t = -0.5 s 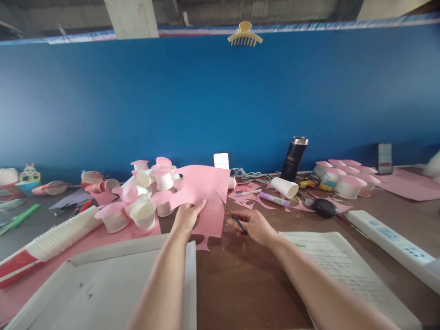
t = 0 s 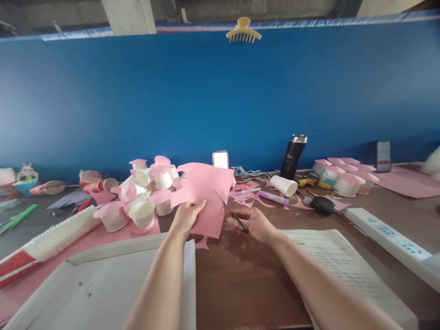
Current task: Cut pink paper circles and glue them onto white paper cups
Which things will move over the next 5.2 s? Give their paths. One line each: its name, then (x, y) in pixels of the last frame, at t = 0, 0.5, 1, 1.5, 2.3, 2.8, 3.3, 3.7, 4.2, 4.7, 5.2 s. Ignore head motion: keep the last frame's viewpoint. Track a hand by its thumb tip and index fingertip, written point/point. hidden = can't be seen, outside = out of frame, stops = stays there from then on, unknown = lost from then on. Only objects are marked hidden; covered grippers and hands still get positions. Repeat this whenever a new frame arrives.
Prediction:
black-handled scissors: (231, 212) (231, 214) (233, 215) (235, 216) (236, 219) (237, 219) (238, 219) (247, 197) (243, 201) stops
pink paper sheet with cutouts: (206, 192) (205, 192) (208, 195) (210, 196) (212, 196) (212, 196) (220, 189) (227, 183) stops
left hand: (206, 201)/(199, 212) (205, 202)/(196, 213) (210, 204)/(195, 216) (211, 207)/(195, 216) stops
right hand: (229, 220)/(222, 214) (229, 223)/(223, 216) (231, 225)/(226, 220) (232, 224)/(230, 226) (235, 228)/(229, 225) (235, 227)/(230, 227) (236, 226)/(231, 225) (244, 200)/(241, 204) (238, 205)/(233, 203) stops

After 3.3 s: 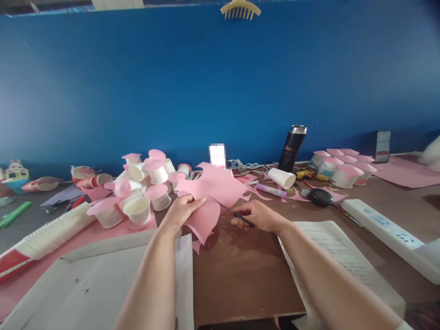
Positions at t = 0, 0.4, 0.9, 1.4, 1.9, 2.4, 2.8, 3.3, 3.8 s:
black-handled scissors: (234, 214) (243, 190) (239, 195) (240, 196) (239, 196) (239, 196) (239, 196) (237, 197) (231, 204)
pink paper sheet with cutouts: (216, 183) (223, 177) (224, 174) (225, 177) (224, 176) (224, 176) (223, 176) (223, 173) (215, 178)
right hand: (232, 220)/(228, 220) (241, 194)/(237, 198) (234, 199)/(230, 197) (235, 201)/(230, 197) (234, 200)/(229, 196) (235, 200)/(229, 196) (234, 200)/(229, 196) (231, 201)/(232, 208) (225, 208)/(221, 207)

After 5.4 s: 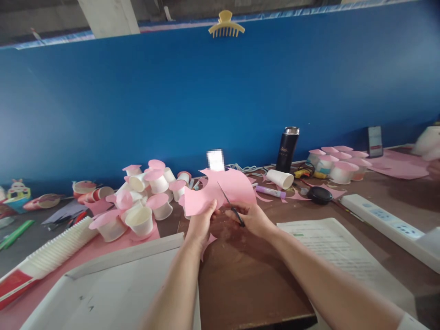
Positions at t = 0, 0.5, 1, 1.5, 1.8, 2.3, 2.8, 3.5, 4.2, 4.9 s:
pink paper sheet with cutouts: hidden (222, 184) (223, 187) (224, 188) (224, 184) (226, 184) (226, 184) (230, 186) (233, 186) (237, 187)

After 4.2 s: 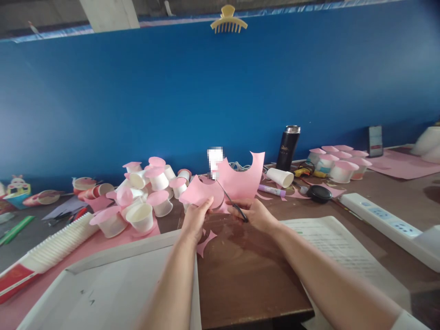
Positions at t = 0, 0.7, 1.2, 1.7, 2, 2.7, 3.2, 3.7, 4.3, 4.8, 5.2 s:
pink paper sheet with cutouts: (234, 184) (237, 185) (236, 186) (234, 188) (234, 189) (230, 196) (225, 203) (224, 205) (226, 204) (223, 207) (223, 207)

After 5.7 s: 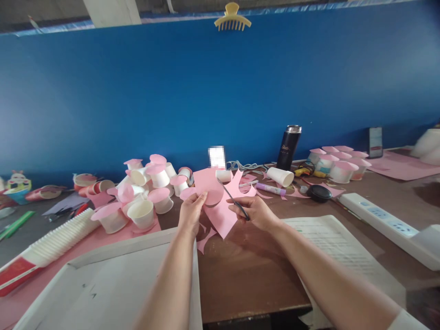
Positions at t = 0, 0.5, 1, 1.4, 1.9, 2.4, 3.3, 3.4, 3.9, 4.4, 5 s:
pink paper sheet with cutouts: (223, 205) (227, 223) stops
small rounded pink paper piece: hidden (201, 183) (206, 182) (206, 182) (217, 186) (217, 186) (214, 189) (214, 190) (214, 194) stops

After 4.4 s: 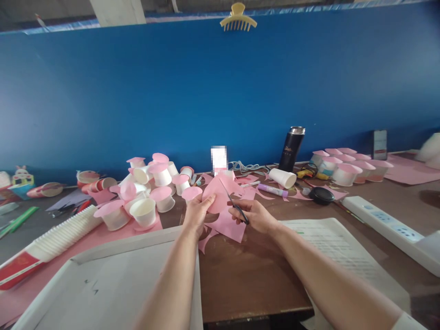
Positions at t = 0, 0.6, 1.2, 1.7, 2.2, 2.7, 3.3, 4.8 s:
right hand: (229, 209)/(225, 204) (229, 210)/(225, 204) (228, 209)/(225, 203) (228, 210)/(225, 204) (228, 209)/(226, 205) (227, 211)/(228, 208) (227, 212)/(239, 210) (227, 211)/(226, 197)

